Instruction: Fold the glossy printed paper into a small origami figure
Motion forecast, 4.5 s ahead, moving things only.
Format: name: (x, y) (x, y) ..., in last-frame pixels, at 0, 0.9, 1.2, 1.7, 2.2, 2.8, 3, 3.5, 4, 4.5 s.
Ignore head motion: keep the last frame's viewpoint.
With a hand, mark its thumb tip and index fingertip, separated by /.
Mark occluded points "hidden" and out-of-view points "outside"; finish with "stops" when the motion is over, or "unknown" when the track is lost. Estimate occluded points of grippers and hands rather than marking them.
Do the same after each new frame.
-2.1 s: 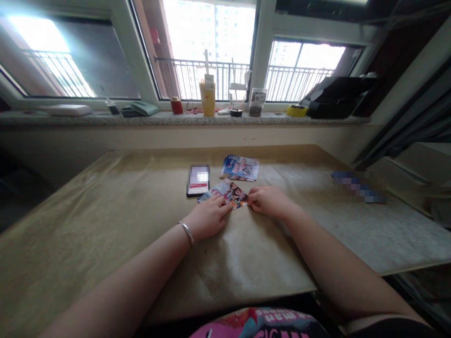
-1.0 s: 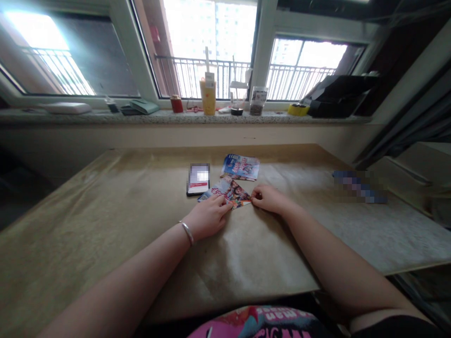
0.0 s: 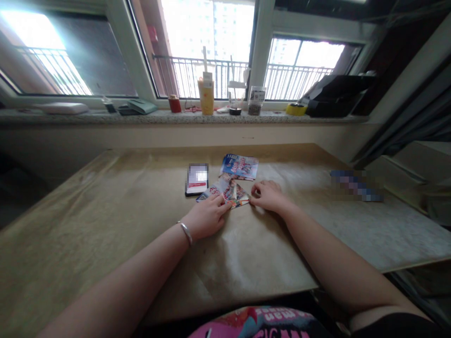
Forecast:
left hand: (222, 216)/(232, 206) (222, 217)/(233, 206) (222, 216)/(232, 206) (226, 214)/(231, 208) (227, 215)/(233, 207) (227, 213)/(235, 208) (223, 214)/(234, 210) (223, 215)/(234, 209) (222, 213)/(233, 212) (215, 214)/(227, 215)
right hand: (250, 199)/(254, 196) (254, 198)/(255, 196) (256, 196)/(256, 196) (245, 200)/(243, 203) (241, 204)/(235, 208) (242, 205)/(238, 209) stops

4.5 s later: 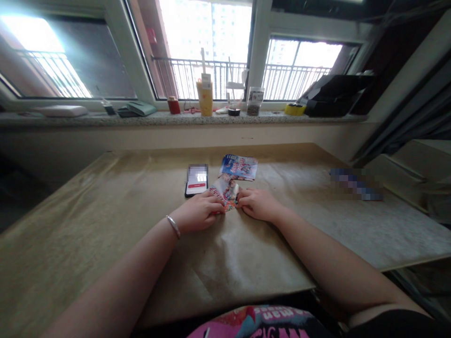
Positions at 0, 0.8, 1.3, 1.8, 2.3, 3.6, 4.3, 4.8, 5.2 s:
folded glossy printed paper: (225, 193) (224, 194) (223, 196) (224, 194) (229, 192) (231, 193) (239, 201) (240, 203) (241, 205)
left hand: (215, 215)/(226, 216) (210, 213)/(217, 220) (201, 214)/(213, 218) (214, 216)/(223, 215) (221, 214)/(231, 209) (211, 210)/(224, 208) (220, 214)/(228, 214) (217, 210)/(224, 204) (219, 211)/(227, 198)
right hand: (243, 206)/(238, 210) (243, 207)/(237, 210) (242, 207)/(237, 210) (236, 210)/(227, 211) (238, 209)/(232, 209) (255, 201)/(252, 205) (250, 193)/(243, 183) (250, 194)/(247, 187) (253, 193)/(245, 193)

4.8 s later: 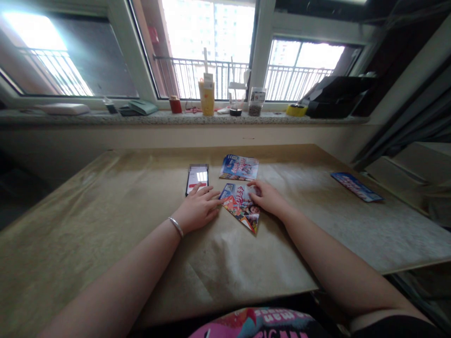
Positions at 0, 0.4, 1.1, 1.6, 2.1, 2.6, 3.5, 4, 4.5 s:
folded glossy printed paper: (241, 204) (241, 206) (236, 193) (235, 194) (240, 195) (242, 196) (245, 196) stops
left hand: (218, 210)/(225, 204) (219, 211)/(228, 198) (221, 213)/(228, 204) (221, 215)/(228, 204) (225, 218)/(232, 206) (223, 218)/(232, 205) (227, 221)/(236, 209) (227, 223)/(236, 208) (224, 218)/(232, 212)
right hand: (251, 195)/(248, 187) (254, 193)/(246, 194) (244, 207)/(243, 192) (245, 205)/(242, 206) (245, 201)/(247, 205) (245, 197)/(247, 199) (251, 198)/(254, 199) (236, 202)/(238, 203) (237, 204)/(240, 204)

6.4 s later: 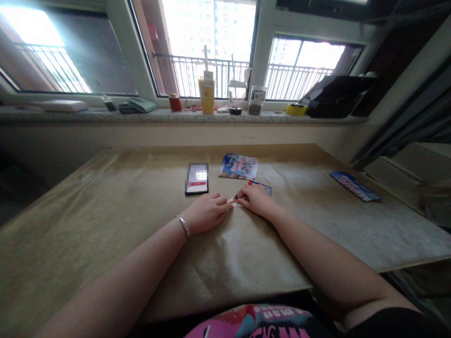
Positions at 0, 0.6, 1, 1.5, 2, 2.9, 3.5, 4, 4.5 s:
folded glossy printed paper: (248, 195) (249, 195) (248, 195) (248, 195) (244, 195) (243, 196) (241, 195) (239, 193) (237, 192)
left hand: (226, 214)/(233, 209) (219, 214)/(229, 210) (215, 214)/(224, 211) (210, 213)/(222, 213) (214, 210)/(224, 209) (217, 213)/(226, 211) (217, 213)/(225, 214) stops
right hand: (238, 201)/(240, 200) (238, 201)/(240, 201) (238, 201)/(241, 201) (238, 201)/(240, 201) (231, 202)/(234, 202) (232, 202)/(235, 201) (231, 207)/(227, 209) (234, 209)/(231, 211) (237, 207)/(234, 210)

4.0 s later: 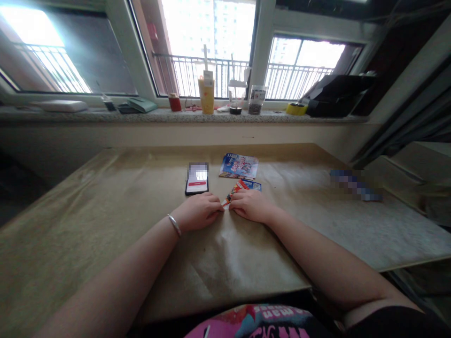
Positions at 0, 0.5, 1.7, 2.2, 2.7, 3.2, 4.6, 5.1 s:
left hand: (217, 213)/(223, 213) (218, 212)/(222, 215) (220, 213)/(219, 216) (219, 214)/(219, 216) (219, 214)/(217, 217) (218, 214)/(217, 218) (221, 212)/(225, 212) (227, 213)/(229, 213)
right hand: (234, 208)/(231, 211) (237, 207)/(234, 210) (246, 203)/(243, 207) (252, 201)/(248, 205) (256, 199)/(252, 203) (261, 198)/(257, 202) (250, 188)/(251, 179) (236, 204)/(243, 181)

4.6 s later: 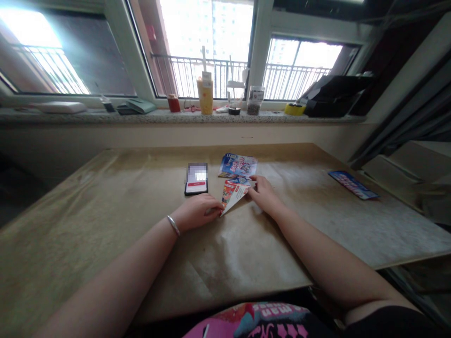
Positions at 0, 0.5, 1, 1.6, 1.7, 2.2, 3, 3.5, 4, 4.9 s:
folded glossy printed paper: (235, 192) (235, 192) (236, 192) (236, 193) (236, 193) (230, 198) stops
left hand: (220, 212)/(224, 212) (226, 213)/(228, 213) (224, 215)/(230, 211) (222, 216)/(230, 211) (222, 217)/(230, 212) (223, 213)/(232, 206) (221, 213)/(230, 212) (222, 213)/(231, 212) (226, 218)/(236, 210) (214, 203)/(218, 201)
right hand: (249, 188)/(249, 179) (235, 204)/(242, 181) (245, 195)/(249, 179) (252, 191)/(251, 181) (253, 190)/(251, 182) (241, 195)/(237, 188) (250, 182)/(246, 190) (250, 199)/(247, 194) (240, 206)/(235, 192) (243, 208)/(236, 198)

